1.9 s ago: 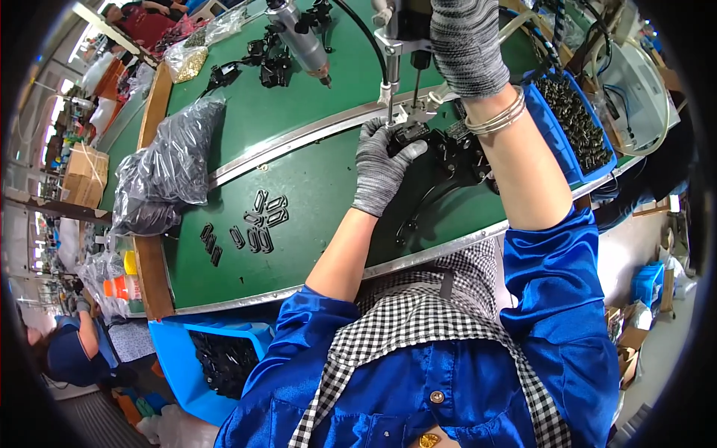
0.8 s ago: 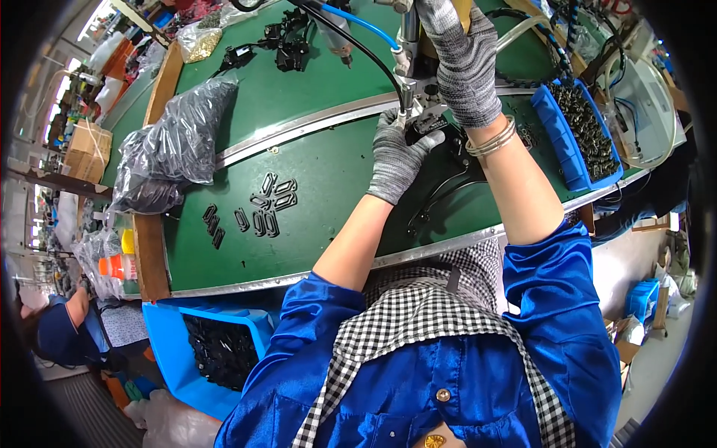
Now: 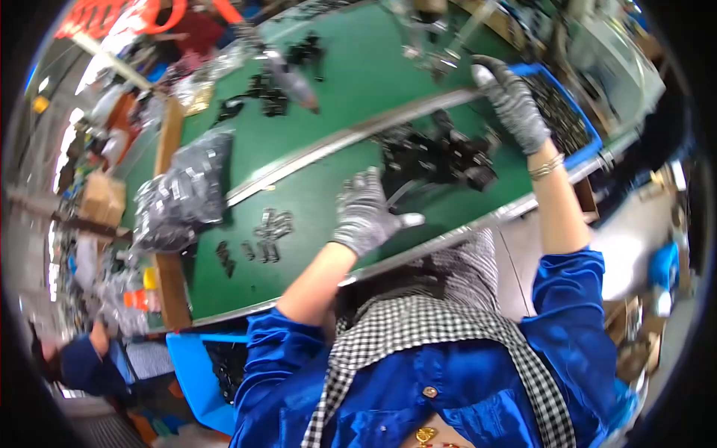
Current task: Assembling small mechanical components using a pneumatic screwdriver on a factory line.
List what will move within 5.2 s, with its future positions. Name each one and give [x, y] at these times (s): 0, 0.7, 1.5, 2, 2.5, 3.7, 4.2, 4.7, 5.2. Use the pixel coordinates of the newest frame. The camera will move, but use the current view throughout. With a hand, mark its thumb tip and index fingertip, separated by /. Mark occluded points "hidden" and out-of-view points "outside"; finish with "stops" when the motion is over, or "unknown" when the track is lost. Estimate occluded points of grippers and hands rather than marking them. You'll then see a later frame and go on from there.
bunch of black brake lever assemblies: [437, 159] [408, 163] [131, 206] [133, 189] [137, 161] hidden hidden hidden hidden
black brake lever assembly: [230, 109] [230, 109] [230, 109] [230, 109] hidden [328, 140] [332, 162] [362, 169] [366, 190]
black brake lever assembly: hidden hidden [274, 82] [274, 82] hidden [343, 87] [360, 116] [353, 116] [353, 116]
left hand: [414, 215]/[370, 165] [398, 206]/[386, 200] [145, 194]/[145, 190] [158, 145]/[156, 151] [257, 86]/[241, 90] [339, 114]/[331, 109] [330, 139]/[324, 136] [348, 168]/[339, 156] [349, 186]/[340, 179]
right hand: [479, 73]/[478, 55] [459, 140]/[454, 124] [414, 233]/[412, 222] [412, 237]/[408, 223] [404, 162]/[401, 139] [362, 92]/[363, 87] [387, 108]/[385, 96] [452, 122]/[448, 118] [547, 2]/outside

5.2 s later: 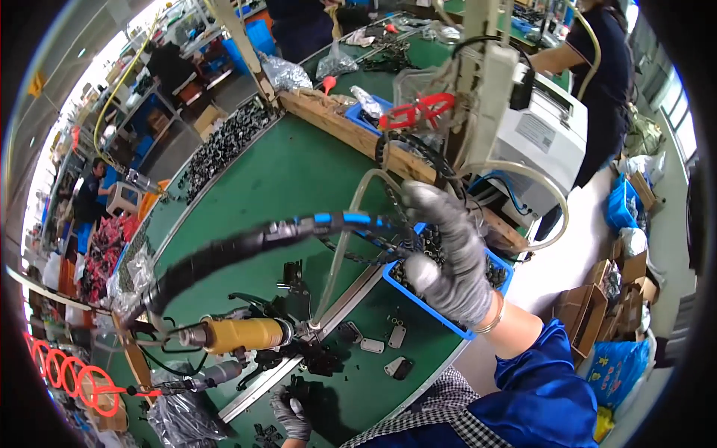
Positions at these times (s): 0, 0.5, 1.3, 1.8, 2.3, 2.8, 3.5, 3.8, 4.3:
yellow screwdriver with screw feeder: [247, 334] [239, 341] [234, 340] [305, 370] stops
black brake lever assembly: [308, 396] [306, 395] [302, 392] [303, 392] [292, 418] [307, 424] [311, 437] stops
black brake lever assembly: [323, 361] [323, 361] [323, 361] [323, 361] [323, 361] [313, 357] [360, 408] [338, 405] [351, 407]
black brake lever assembly: [265, 348] [265, 348] [265, 348] [265, 348] [265, 348] [265, 348] [267, 336] [271, 371] [304, 374]
left hand: [294, 398]/[284, 388] [297, 398]/[286, 391] [285, 399]/[278, 389] [279, 394]/[268, 386] [293, 397]/[277, 388] [303, 396]/[299, 393] [254, 352]/[245, 343] [265, 386]/[255, 380] [300, 388]/[288, 380]
right hand: [411, 255]/[420, 203] [356, 292]/[344, 243] [341, 304]/[352, 241] [342, 339]/[365, 288] [343, 356]/[345, 324] [324, 363]/[306, 337] [366, 406]/[357, 382] [353, 404]/[343, 381] [365, 405]/[362, 387]

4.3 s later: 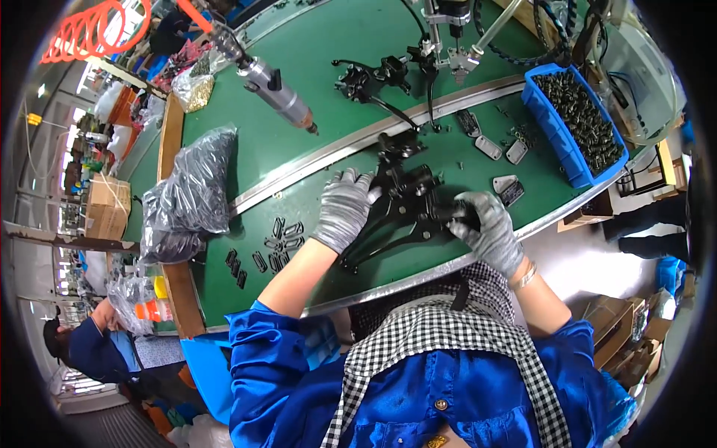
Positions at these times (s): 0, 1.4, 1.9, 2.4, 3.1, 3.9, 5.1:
black brake lever assembly: [435, 221] [443, 221] [449, 224] [449, 224] [449, 224] [453, 221] [456, 227]
black brake lever assembly: [394, 152] [426, 155] [433, 153] [433, 148] [442, 151] [442, 151] [431, 150]
black brake lever assembly: [358, 84] [371, 157] [385, 149] [381, 149] [348, 91] stops
left hand: [371, 182]/[360, 169] [354, 178]/[344, 172] [384, 198]/[371, 180] [385, 204]/[382, 185] [365, 58]/[375, 45] [409, 241]/[396, 215] [385, 189]/[380, 180]
right hand: [452, 227]/[463, 196] [445, 228]/[454, 194] [458, 164]/[444, 132] [446, 140]/[441, 124] [482, 154]/[484, 140] [463, 238]/[472, 205] [462, 237]/[475, 206]

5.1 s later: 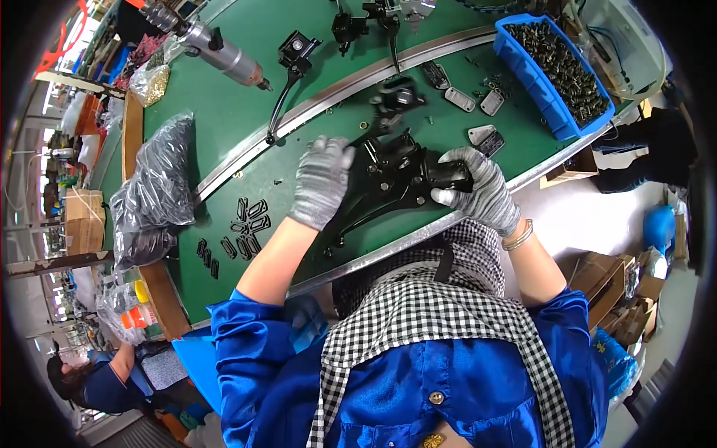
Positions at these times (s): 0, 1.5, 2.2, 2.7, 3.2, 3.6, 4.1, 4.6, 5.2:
black brake lever assembly: [428, 185] [403, 186] stops
black brake lever assembly: [392, 104] [354, 126] stops
black reservoir cap with silver underside: hidden hidden hidden [487, 106] [466, 95] [464, 70] [472, 56] [397, 75] [338, 83]
black rubber gasket: hidden hidden [294, 126] [333, 140] [372, 103] [399, 79] [426, 56] [378, 80] [338, 90]
left hand: [348, 153]/[342, 143] [266, 199]/[254, 194] [308, 127]/[311, 106] [347, 135]/[350, 116] [449, 98]/[443, 75] [452, 82]/[440, 68] [449, 65]/[439, 54] [380, 73]/[377, 67] [325, 85]/[330, 74]
right hand: [436, 195]/[447, 160] [500, 136]/[488, 127] [481, 136]/[476, 111] [485, 129]/[477, 111] [484, 100]/[479, 87] [475, 71]/[477, 65] [487, 53]/[483, 56] [415, 65]/[408, 69] [348, 90]/[347, 80]

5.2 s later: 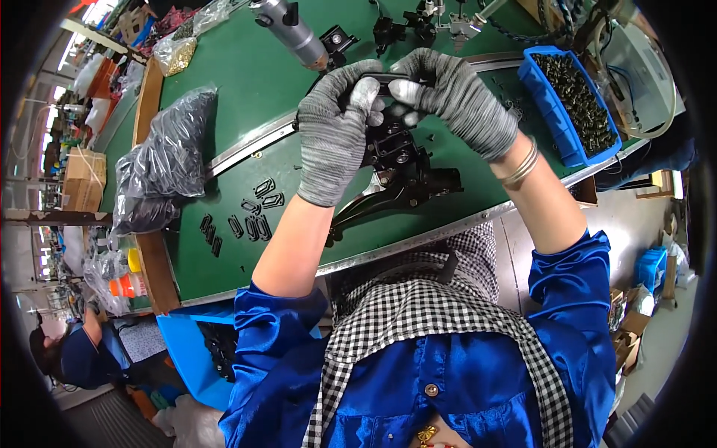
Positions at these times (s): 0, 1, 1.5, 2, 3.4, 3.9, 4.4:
black reservoir cap with silver underside: [387, 82] [380, 100] [382, 114] stops
black reservoir cap with silver underside: hidden hidden hidden hidden [487, 77] [490, 82] [430, 95]
black rubber gasket: hidden hidden hidden [274, 157] [474, 82] [454, 79] [417, 107]
left hand: [375, 81]/[377, 72] [355, 107]/[353, 91] [374, 117]/[374, 106] [291, 151]/[286, 139] [478, 94]/[473, 74] [456, 90]/[458, 79] [407, 112]/[403, 96]
right hand: [395, 90]/[393, 81] [391, 89]/[394, 88] [390, 107]/[398, 99] [459, 92]/[470, 86] [493, 80]/[491, 80] [499, 79]/[494, 70] [440, 97]/[427, 96]

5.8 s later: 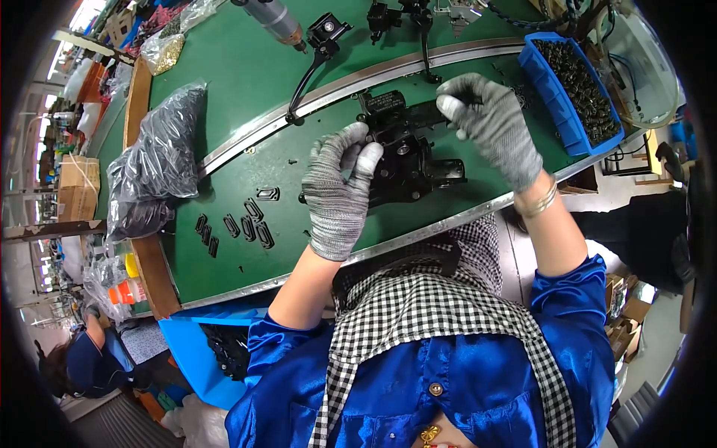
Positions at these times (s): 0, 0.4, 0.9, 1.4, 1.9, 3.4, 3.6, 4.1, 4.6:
black reservoir cap with silver underside: [428, 112] [394, 133] [404, 133] [391, 130] stops
black reservoir cap with silver underside: hidden hidden hidden [459, 98] [484, 76] [437, 137] [442, 133] [472, 132] [439, 165]
black rubber gasket: hidden hidden hidden [246, 223] [271, 196] [432, 148] [439, 145] hidden hidden
left hand: [382, 153]/[369, 136] [393, 161]/[375, 137] [396, 168]/[382, 134] [251, 216]/[239, 204] [273, 201]/[264, 183] [421, 140]/[419, 116] [416, 137]/[416, 115] [410, 150]/[402, 130] [423, 200]/[408, 175]
right hand: [438, 107]/[437, 98] [403, 120]/[408, 115] [417, 120]/[421, 107] [469, 102]/[464, 86] [483, 80]/[481, 76] [465, 155]/[457, 133] [473, 149]/[476, 110] [469, 126]/[469, 99] [453, 159]/[458, 148]

